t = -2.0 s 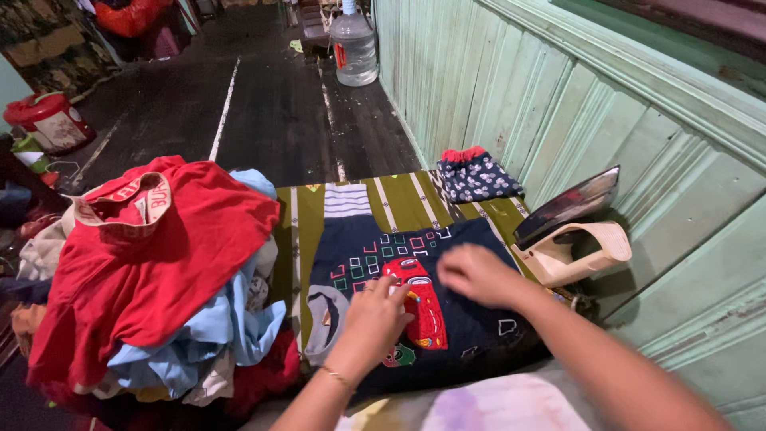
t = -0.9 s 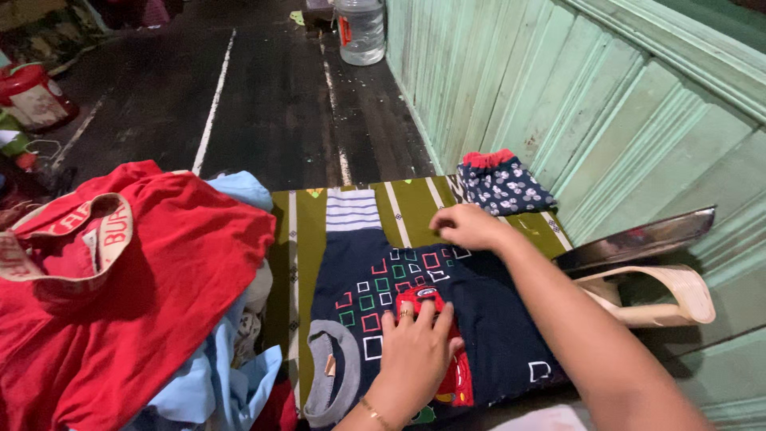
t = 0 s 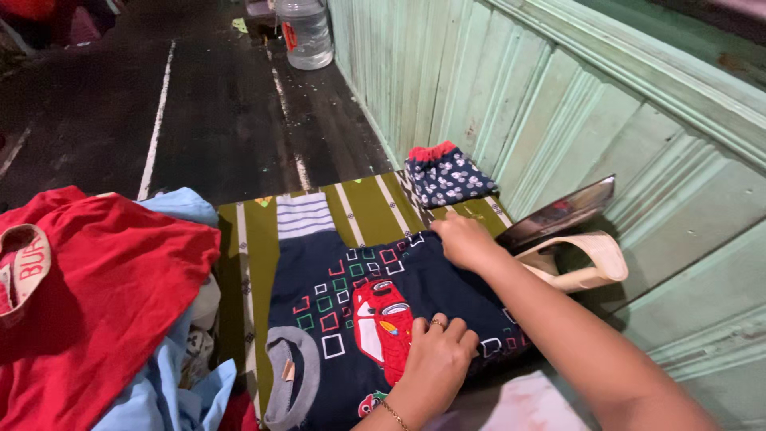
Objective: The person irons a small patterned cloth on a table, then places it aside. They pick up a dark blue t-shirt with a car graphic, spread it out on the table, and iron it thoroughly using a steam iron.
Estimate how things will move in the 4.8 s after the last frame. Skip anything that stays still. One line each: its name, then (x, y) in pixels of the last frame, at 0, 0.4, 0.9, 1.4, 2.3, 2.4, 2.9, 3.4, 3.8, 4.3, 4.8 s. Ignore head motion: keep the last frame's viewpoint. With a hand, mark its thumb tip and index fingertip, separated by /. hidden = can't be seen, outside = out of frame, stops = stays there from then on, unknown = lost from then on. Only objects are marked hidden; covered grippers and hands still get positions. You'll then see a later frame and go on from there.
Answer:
dark blue t-shirt with red car graphic: (389, 314) (391, 313) (391, 309) (398, 312) (404, 309) stops
cream clothes iron: (565, 239) (565, 239) (565, 239) (565, 239) (561, 245) (562, 243) (596, 216) (491, 89) (361, 241) (338, 234) (340, 216)
left hand: (473, 354)/(467, 349) (480, 354)/(473, 350) (476, 350)/(471, 342) (373, 281)/(358, 260) (404, 359)/(379, 309) (403, 364)/(378, 311) (401, 364)/(373, 315) (401, 367)/(368, 323) (401, 360)/(368, 317) (406, 356)/(375, 316) (405, 355)/(372, 313)
right hand: (449, 239)/(438, 231) (451, 237)/(450, 226) (452, 235)/(449, 223) (454, 312)/(482, 274) (568, 276)/(604, 263) (572, 271)/(602, 263) (611, 244)/(652, 229) (521, 39)/(533, 38) (301, 204)/(325, 185) (292, 198)/(313, 183) (289, 189)/(307, 169)

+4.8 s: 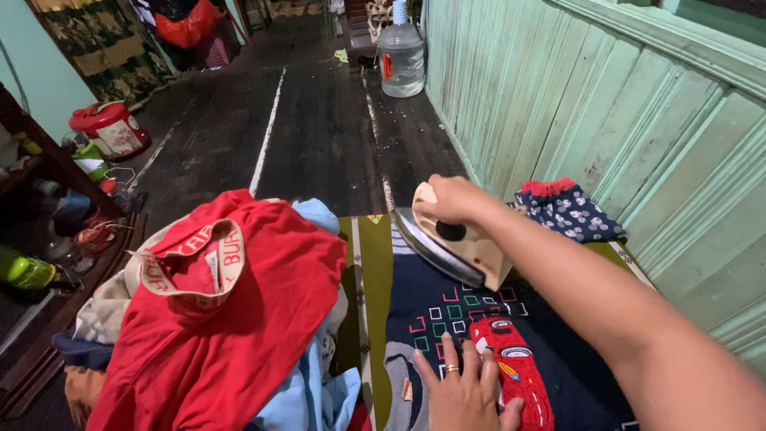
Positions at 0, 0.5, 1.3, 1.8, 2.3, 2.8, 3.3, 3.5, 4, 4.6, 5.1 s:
cream clothes iron: (452, 244) (451, 266) (429, 262) (431, 275) (430, 272) (437, 253) (433, 275) (435, 263) (433, 237) (428, 234) (451, 249)
right hand: (414, 211)/(430, 194) (448, 275)/(437, 258) (417, 277)/(409, 246) (439, 301)/(425, 276) (435, 300)/(416, 275) (428, 269)/(419, 246) (435, 300)/(424, 273) (426, 282)/(415, 256) (404, 241)/(411, 206) (394, 231)/(405, 198) (413, 236)/(426, 202)

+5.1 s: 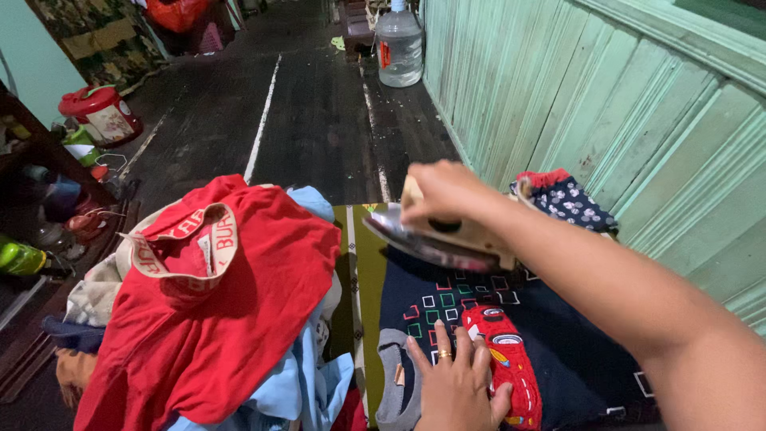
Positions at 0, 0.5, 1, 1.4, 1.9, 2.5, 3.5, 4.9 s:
cream clothes iron: (443, 236) (445, 256) (443, 224) (446, 243) (427, 280) (440, 267) (557, 342) (633, 363)
left hand: (507, 391)/(474, 341) (507, 389)/(473, 339) (508, 386)/(473, 337) (506, 389)/(472, 339) (508, 392)/(473, 338) (508, 396)/(475, 342) (514, 402)/(482, 356) (514, 376)/(509, 365)
right hand: (404, 222)/(417, 189) (412, 255)/(421, 218) (406, 216)/(419, 185) (417, 246)/(418, 210) (417, 299)/(404, 261) (434, 287)/(423, 255) (508, 324)/(521, 283) (575, 343)/(593, 304)

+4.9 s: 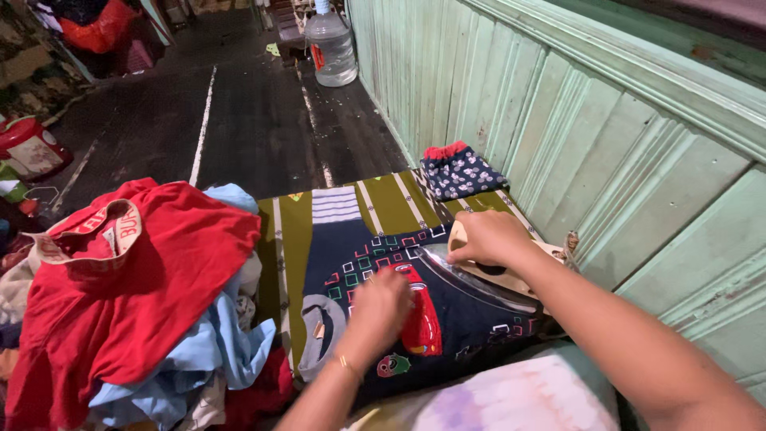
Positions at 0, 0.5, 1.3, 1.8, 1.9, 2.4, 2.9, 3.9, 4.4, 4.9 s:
dark blue t-shirt with red car graphic: (419, 297) (406, 287) (412, 282) (401, 291) stops
cream clothes iron: (493, 271) (495, 271) (494, 265) (489, 247) (491, 247) (469, 242) (451, 240) (486, 239) (441, 256) (398, 270)
left hand: (408, 300)/(405, 293) (384, 231)/(377, 226) (428, 218)/(422, 213) (393, 249)/(389, 242) (390, 252)/(382, 241) (406, 268)/(371, 233) (429, 359)/(444, 321) (440, 391)/(444, 324) stops
right hand: (450, 264)/(464, 233) (456, 273)/(465, 242) (456, 271)/(463, 237) (448, 236)/(464, 208) (450, 234)/(466, 204) (435, 245)/(434, 210) (416, 249)/(415, 214) (449, 230)/(461, 202) (409, 264)/(411, 230) (373, 290)/(363, 255)

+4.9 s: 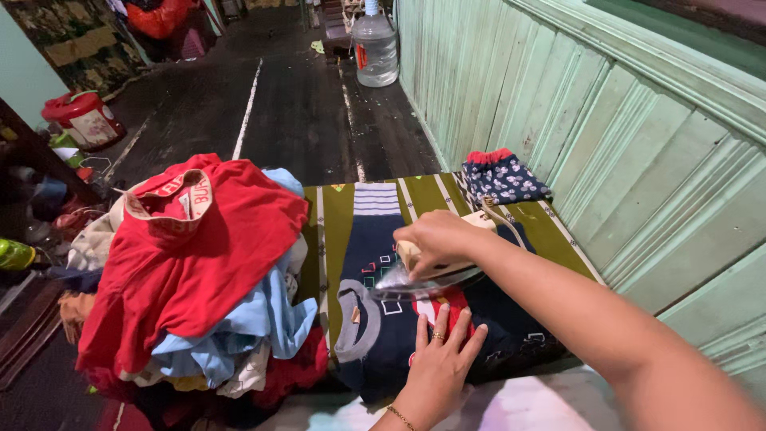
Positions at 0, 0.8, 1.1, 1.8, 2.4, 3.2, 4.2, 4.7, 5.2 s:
cream clothes iron: (440, 266) (456, 279) (436, 265) (471, 307) (496, 308) (507, 265) (543, 268) (544, 315) (510, 257)
left hand: (465, 390)/(482, 328) (471, 382)/(481, 327) (474, 373)/(481, 327) (374, 307)/(372, 298) (386, 314)/(373, 294) (461, 301)/(436, 265) (461, 300)/(438, 264) (457, 298)/(433, 264) (459, 304)/(431, 268)
right hand: (414, 282)/(407, 247) (434, 295)/(435, 261) (408, 274)/(409, 240) (452, 326)/(448, 292) (458, 310)/(465, 278) (466, 240)/(494, 212) (506, 237)/(537, 215) (501, 299)/(520, 267) (470, 243)/(485, 215)

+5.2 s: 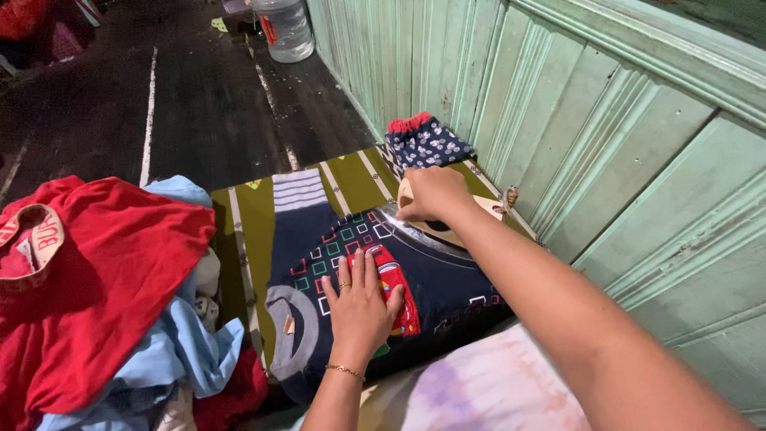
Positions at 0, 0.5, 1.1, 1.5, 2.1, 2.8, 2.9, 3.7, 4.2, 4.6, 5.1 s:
cream clothes iron: (443, 227) (497, 267) (502, 258) (470, 238) (360, 240) (391, 224) (382, 229) (441, 253) (442, 248) (435, 249) (460, 277)
left hand: (399, 287)/(366, 255) (382, 297)/(363, 261) (389, 304)/(380, 265) (404, 337)/(411, 298) (406, 330)/(408, 297) (410, 328)/(410, 297) (410, 329)/(410, 297) (418, 346)/(409, 297) (418, 344)/(407, 298) (429, 322)/(410, 306) (417, 268)/(396, 237)
right hand: (401, 221)/(412, 189) (462, 278)/(465, 248) (464, 266)/(465, 232) (433, 239)/(438, 207) (330, 257)/(325, 223) (360, 239)/(359, 207) (348, 245)/(348, 212) (400, 248)/(410, 215) (394, 234)/(410, 196) (390, 197)/(414, 184) (426, 217)/(450, 207)

